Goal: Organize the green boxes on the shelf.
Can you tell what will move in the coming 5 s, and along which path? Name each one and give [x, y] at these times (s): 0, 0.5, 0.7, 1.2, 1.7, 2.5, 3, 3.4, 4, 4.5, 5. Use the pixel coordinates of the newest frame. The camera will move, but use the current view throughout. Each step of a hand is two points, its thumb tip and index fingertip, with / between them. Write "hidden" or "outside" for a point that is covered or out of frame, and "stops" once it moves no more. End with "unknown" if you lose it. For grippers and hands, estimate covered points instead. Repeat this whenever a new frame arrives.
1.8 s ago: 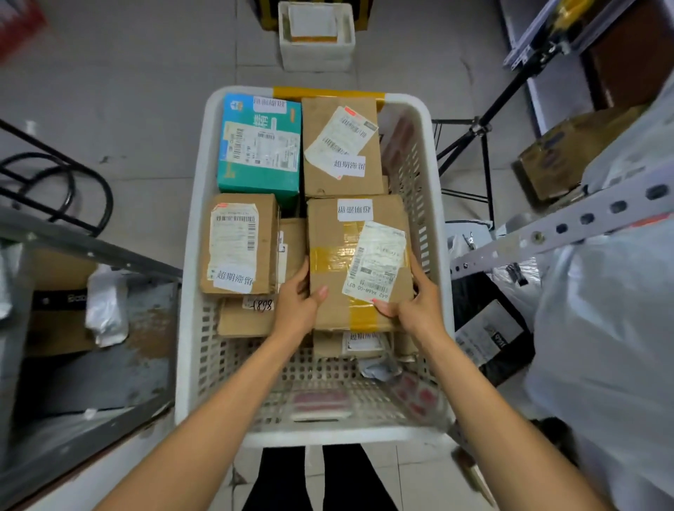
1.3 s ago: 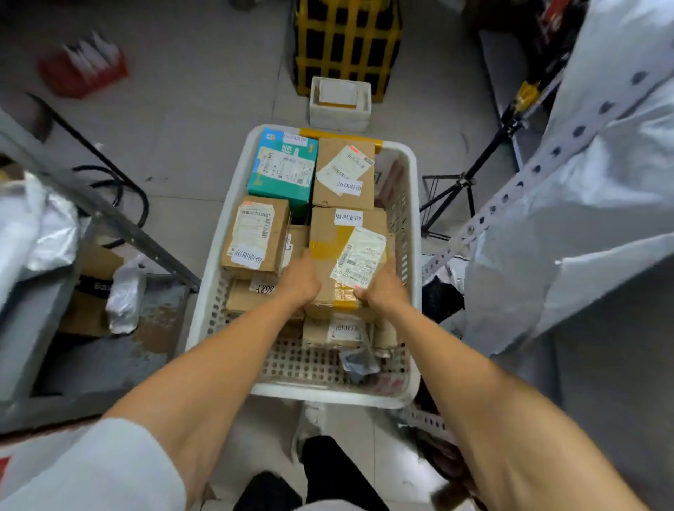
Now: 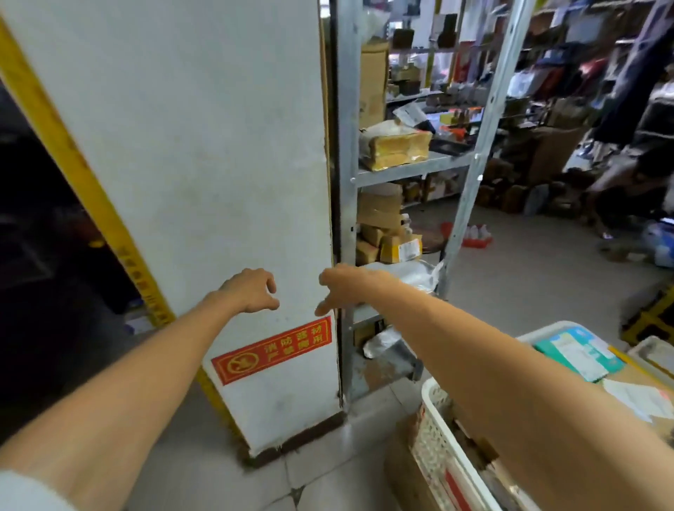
left hand: [279, 304]/[274, 291] outside outside unknown
right hand: [316, 311]/[324, 285] [42, 487]/[53, 431] outside unknown

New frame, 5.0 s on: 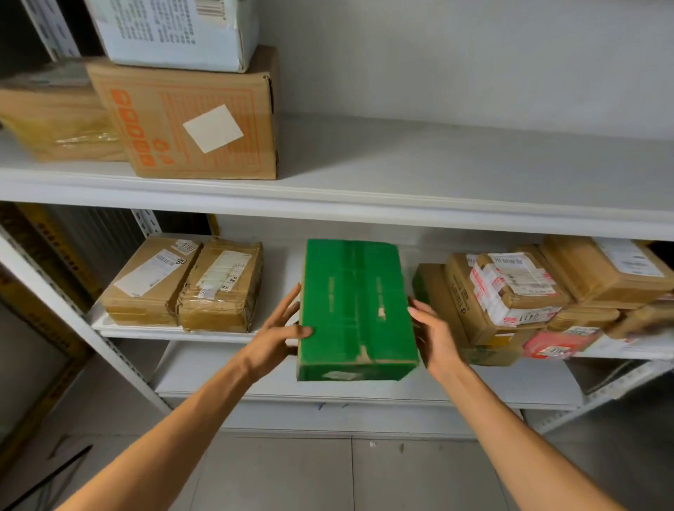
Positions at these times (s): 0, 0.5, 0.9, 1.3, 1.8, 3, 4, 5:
green box: [356, 309] [354, 308] [359, 291] [346, 296] [325, 291] [289, 286] stops
left hand: [316, 338]/[309, 285] [308, 281]/[307, 281] [296, 259]/[316, 296] [308, 261]/[303, 285] [303, 305]/[285, 293] [357, 299]/[348, 282] [512, 285]/[483, 279] [511, 293]/[507, 289]
right hand: [400, 312]/[398, 300] [413, 266]/[400, 266] [419, 263]/[406, 275] [381, 299]/[382, 289] [346, 313]/[354, 285] [364, 312]/[383, 293] [556, 292]/[577, 266] [535, 298]/[533, 276]

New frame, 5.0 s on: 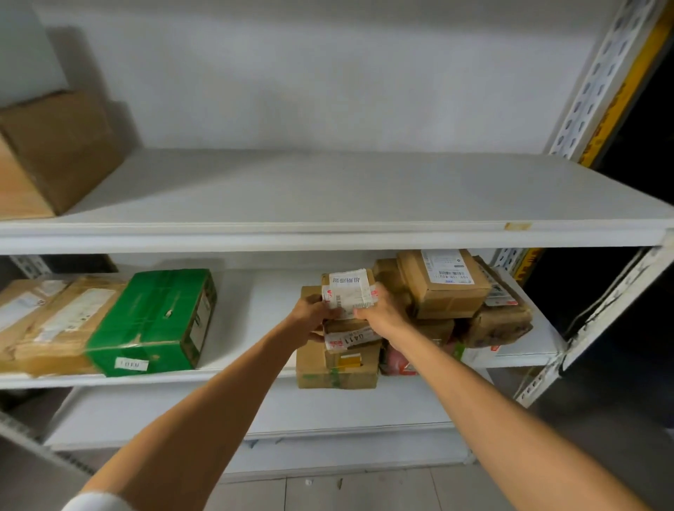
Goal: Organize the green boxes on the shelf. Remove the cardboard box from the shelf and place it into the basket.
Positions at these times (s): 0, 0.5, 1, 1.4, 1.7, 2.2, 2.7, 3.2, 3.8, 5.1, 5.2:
small box with red-and-white tape: [350, 303] [316, 309] [269, 326] [271, 335] [280, 367] outside hidden hidden hidden hidden hidden
left hand: [339, 311]/[340, 306] [298, 334]/[292, 306] [254, 346]/[246, 317] [252, 352]/[248, 321] [258, 384]/[263, 347] outside unknown
right hand: [356, 314]/[363, 292] [317, 338]/[330, 301] [277, 350]/[294, 309] [276, 358]/[290, 319] [280, 393]/[295, 355] outside unknown

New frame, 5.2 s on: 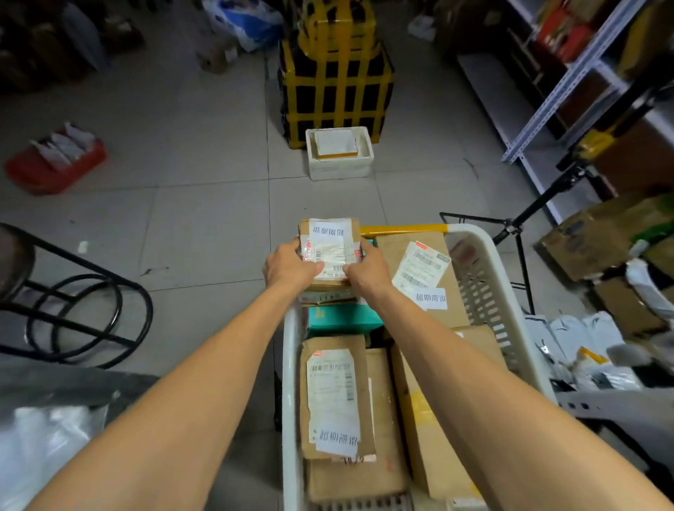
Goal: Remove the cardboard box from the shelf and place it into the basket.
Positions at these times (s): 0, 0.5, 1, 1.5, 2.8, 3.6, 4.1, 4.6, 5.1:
left hand: [321, 263]/[312, 243] [329, 288]/[312, 246] outside/[304, 492] unknown
right hand: [346, 265]/[348, 243] [367, 302]/[376, 272] outside/[518, 435] unknown

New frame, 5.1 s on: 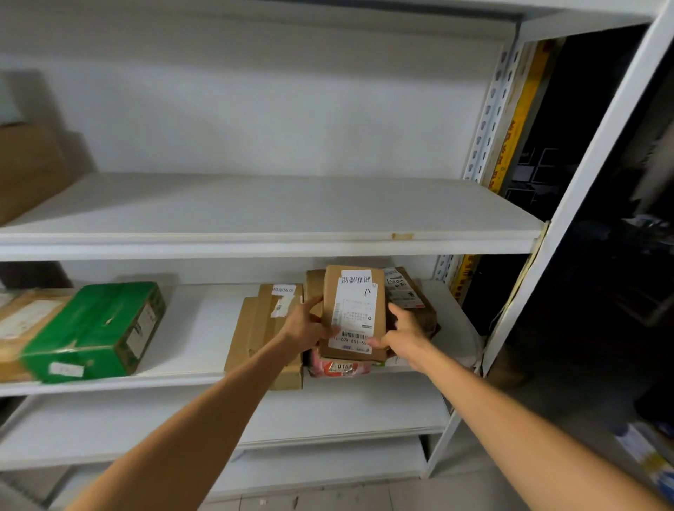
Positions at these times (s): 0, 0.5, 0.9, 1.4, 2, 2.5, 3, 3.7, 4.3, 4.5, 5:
cardboard box with long white label: [354, 313] [398, 332] outside hidden hidden hidden hidden hidden hidden hidden hidden
left hand: [338, 335]/[323, 298] [372, 359]/[378, 310] outside/[592, 494] unknown
right hand: [371, 345]/[388, 304] [406, 374]/[427, 328] outside unknown

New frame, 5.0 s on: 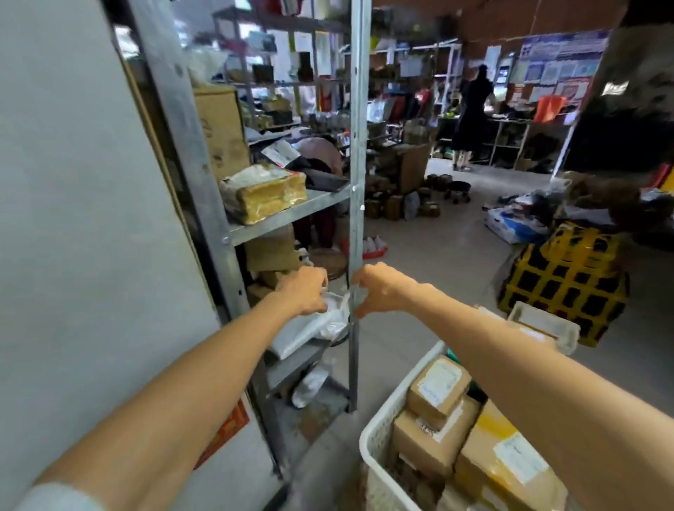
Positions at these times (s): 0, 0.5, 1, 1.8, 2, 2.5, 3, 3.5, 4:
left hand: [323, 308]/[322, 289] [45, 448]/[33, 403] unknown
right hand: [354, 315]/[354, 280] [91, 438]/[81, 378] unknown

